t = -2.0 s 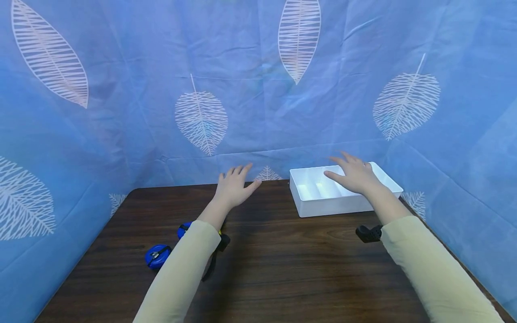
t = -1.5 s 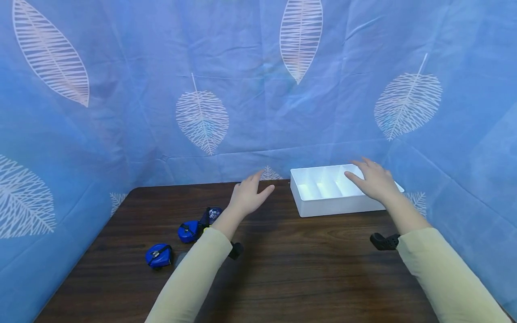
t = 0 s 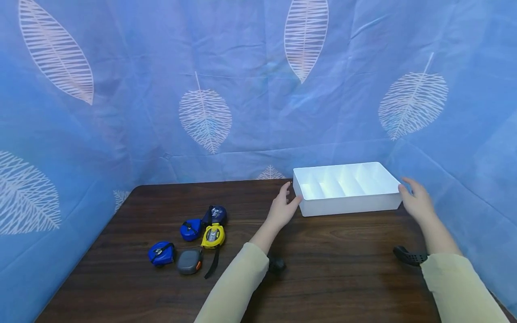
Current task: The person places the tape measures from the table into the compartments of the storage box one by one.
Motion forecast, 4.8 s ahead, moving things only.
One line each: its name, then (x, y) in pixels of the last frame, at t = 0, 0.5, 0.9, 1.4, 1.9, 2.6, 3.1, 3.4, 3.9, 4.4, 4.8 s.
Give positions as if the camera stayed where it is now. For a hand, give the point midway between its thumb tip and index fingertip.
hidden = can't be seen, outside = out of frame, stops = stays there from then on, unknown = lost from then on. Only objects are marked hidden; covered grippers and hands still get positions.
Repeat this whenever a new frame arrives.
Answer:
white compartment storage box: (348, 188) (349, 188) (349, 188) (348, 188) (348, 188) (348, 189) (347, 190) (347, 192) (345, 195) (343, 199) (341, 201)
left hand: (300, 188) (305, 190) (309, 191) (312, 192) (311, 191) (311, 192) (309, 193) (307, 195) (304, 197) (301, 200) (297, 204)
right hand: (409, 180) (414, 184) (411, 187) (411, 186) (411, 186) (411, 186) (408, 189) (407, 191) (405, 194) (403, 197) (401, 201)

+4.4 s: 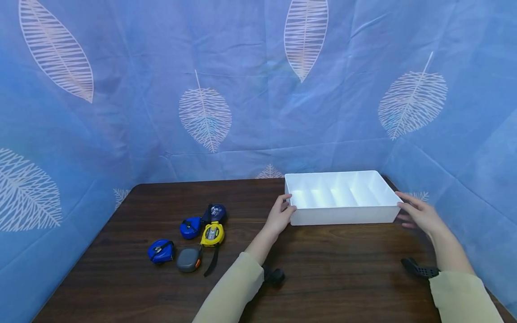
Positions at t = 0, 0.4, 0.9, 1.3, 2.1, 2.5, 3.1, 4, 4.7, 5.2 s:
white compartment storage box: (343, 197) (340, 200) (337, 203) (334, 205) (328, 210) (324, 212) (319, 217) (312, 223) stops
left hand: (300, 199) (296, 203) (292, 205) (289, 208) (281, 211) (277, 214) (268, 220) (261, 226) stops
right hand: (402, 196) (400, 199) (397, 202) (395, 204) (390, 208) (387, 209) (382, 214) (376, 219) stops

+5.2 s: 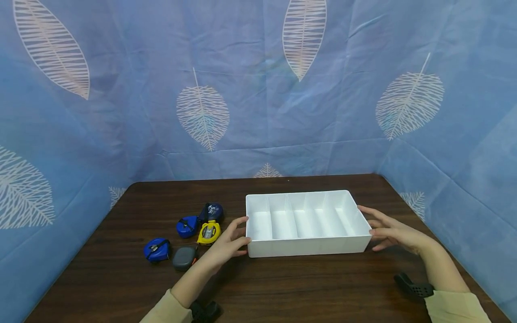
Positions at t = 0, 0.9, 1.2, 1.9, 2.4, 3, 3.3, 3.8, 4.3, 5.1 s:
left hand: (255, 227) (252, 231) (251, 232) (252, 233) (250, 234) (241, 228) (236, 224) (225, 220) (216, 216) (200, 215)

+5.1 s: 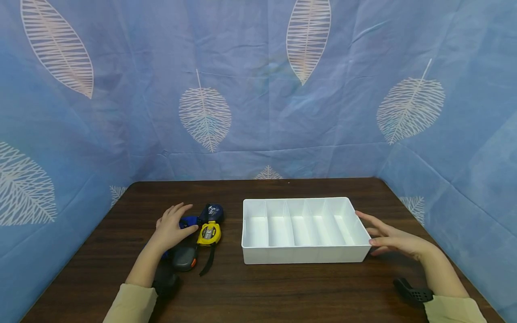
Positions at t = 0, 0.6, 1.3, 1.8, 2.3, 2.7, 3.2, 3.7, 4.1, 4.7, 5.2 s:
blue tape measure: (188, 225) (188, 225) (188, 225) (188, 226) (187, 226) (186, 223) (185, 219) (186, 216) (188, 214) (191, 213) (192, 212)

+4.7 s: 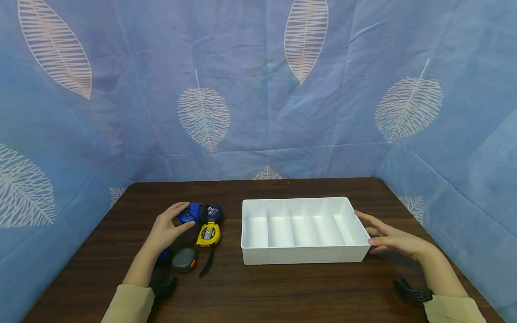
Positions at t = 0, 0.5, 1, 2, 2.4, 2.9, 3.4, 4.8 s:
blue tape measure: (190, 214) (191, 212) (194, 211) (202, 213) (204, 214) (208, 214) (213, 212) (226, 216)
left hand: (198, 213) (200, 211) (202, 210) (210, 213) (213, 214) (217, 213) (223, 210) (237, 215)

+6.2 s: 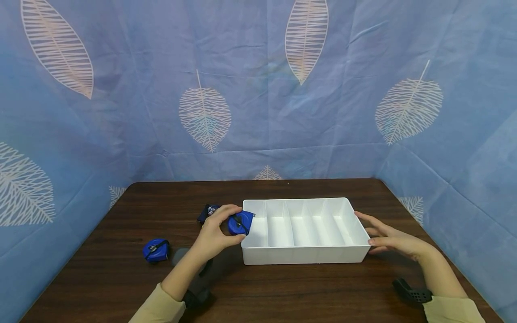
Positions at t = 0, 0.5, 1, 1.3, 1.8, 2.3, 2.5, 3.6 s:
blue tape measure: (241, 223) (247, 227) (250, 230) (250, 230) (252, 230) (252, 234) (253, 237) (251, 241)
left hand: (250, 223) (256, 227) (259, 230) (260, 230) (263, 230) (263, 234) (264, 236) (264, 241)

